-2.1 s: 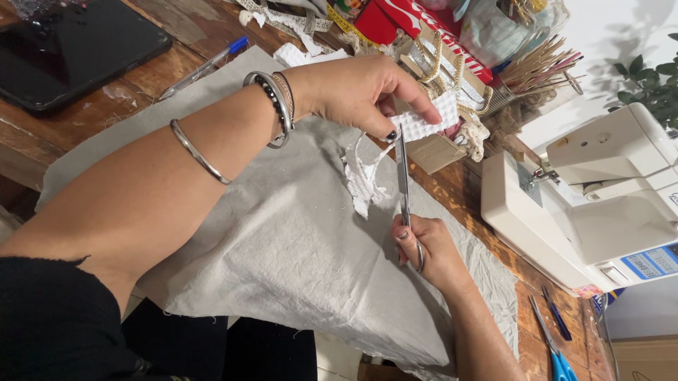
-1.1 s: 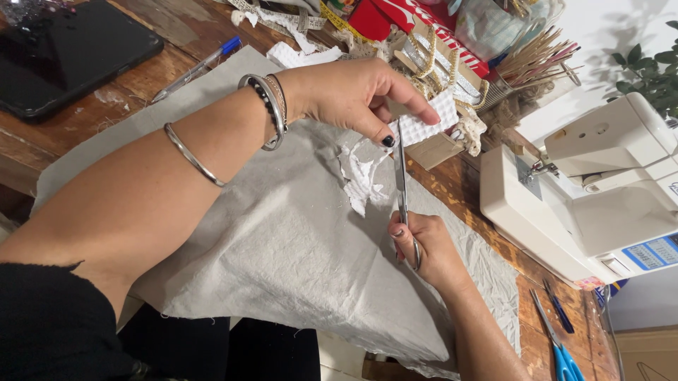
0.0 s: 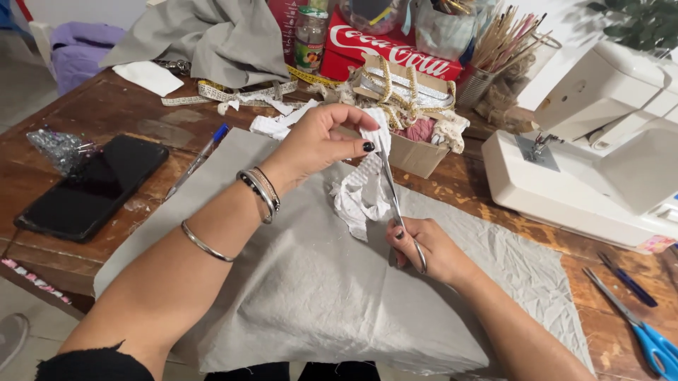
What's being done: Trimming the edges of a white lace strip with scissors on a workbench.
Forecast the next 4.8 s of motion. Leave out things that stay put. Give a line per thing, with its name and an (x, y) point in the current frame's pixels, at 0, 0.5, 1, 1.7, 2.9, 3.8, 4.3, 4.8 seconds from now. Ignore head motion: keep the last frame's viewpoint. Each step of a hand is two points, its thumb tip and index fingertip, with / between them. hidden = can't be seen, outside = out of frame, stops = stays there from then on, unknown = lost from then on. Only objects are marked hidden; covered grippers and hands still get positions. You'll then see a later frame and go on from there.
white lace strip: (368, 164) (378, 170) (380, 173) (381, 173) (382, 172) (378, 164) (385, 171) (380, 165)
left hand: (372, 149)/(374, 123) (385, 165)/(382, 147) (389, 162)/(381, 148) (390, 159)/(379, 151) (388, 154)/(377, 147) (383, 146)/(372, 135) (394, 158)/(390, 141) (388, 161)/(388, 137)
right hand: (391, 225)/(397, 257) (393, 218)/(394, 247) (383, 224)/(389, 241) (388, 216)/(386, 251) stops

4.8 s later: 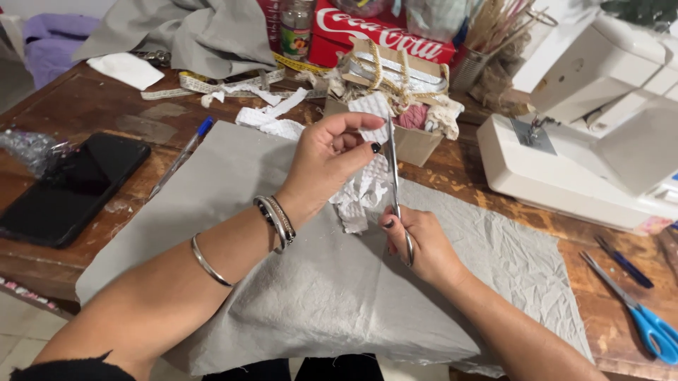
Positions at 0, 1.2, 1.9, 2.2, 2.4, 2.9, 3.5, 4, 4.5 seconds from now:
white lace strip: (372, 155) (360, 146) (372, 147) (368, 149) (366, 147) (359, 145) (348, 137) (352, 151) (353, 155)
left hand: (381, 150)/(379, 124) (369, 132)/(368, 106) (379, 151)/(368, 112) (368, 133)/(357, 105) (365, 136)/(353, 111) (360, 133)/(354, 107) (351, 124)/(345, 101) (358, 135)/(349, 114) (357, 139)/(352, 121)
right hand: (384, 211)/(386, 241) (382, 214)/(389, 244) (386, 213)/(387, 242) (384, 213)/(387, 242) (381, 217)/(392, 251) (381, 220)/(396, 246) stops

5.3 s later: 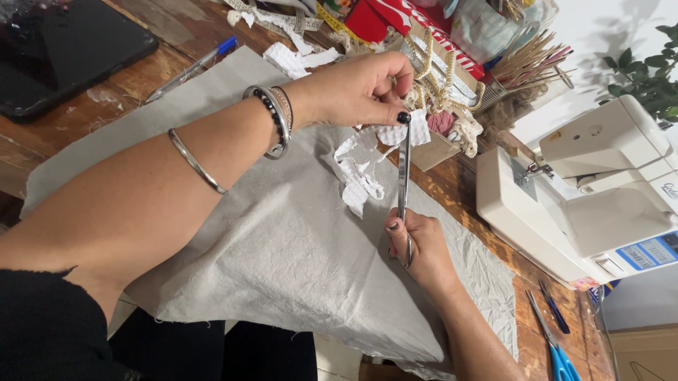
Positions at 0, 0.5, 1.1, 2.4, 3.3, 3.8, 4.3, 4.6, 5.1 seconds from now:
white lace strip: (393, 134) (396, 136) (383, 141) (394, 167) (399, 164) (404, 164) (402, 162) (406, 157) (403, 149)
left hand: (403, 120)/(398, 96) (410, 123)/(409, 96) (413, 116)/(414, 114) (411, 141)/(400, 142) (416, 144)/(406, 145) (427, 137)/(417, 137) (420, 127)/(417, 130) (423, 123)/(421, 121) (425, 120)/(422, 122)
right hand: (393, 219)/(392, 241) (390, 214)/(387, 241) (383, 219)/(388, 243) (391, 205)/(385, 233) (396, 202)/(386, 236) (393, 207)/(387, 236) (392, 210)/(388, 237) stops

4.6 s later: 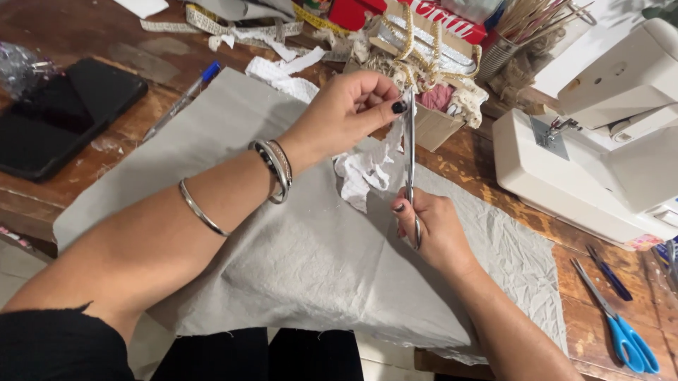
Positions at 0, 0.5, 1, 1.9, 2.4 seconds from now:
silver metal scissors: (410, 178) (408, 177) (406, 178) (410, 179) (443, 178)
white lace strip: (390, 143) (384, 135) (377, 135) (380, 145) (380, 128)
left hand: (400, 105)/(399, 103) (400, 101)/(398, 103) (393, 106)/(392, 108) (397, 121)/(390, 124) (400, 64)/(399, 68)
right hand: (394, 197)/(399, 223) (391, 201)/(397, 229) (393, 206)/(402, 229) (402, 202)/(405, 226) (430, 193)/(449, 191)

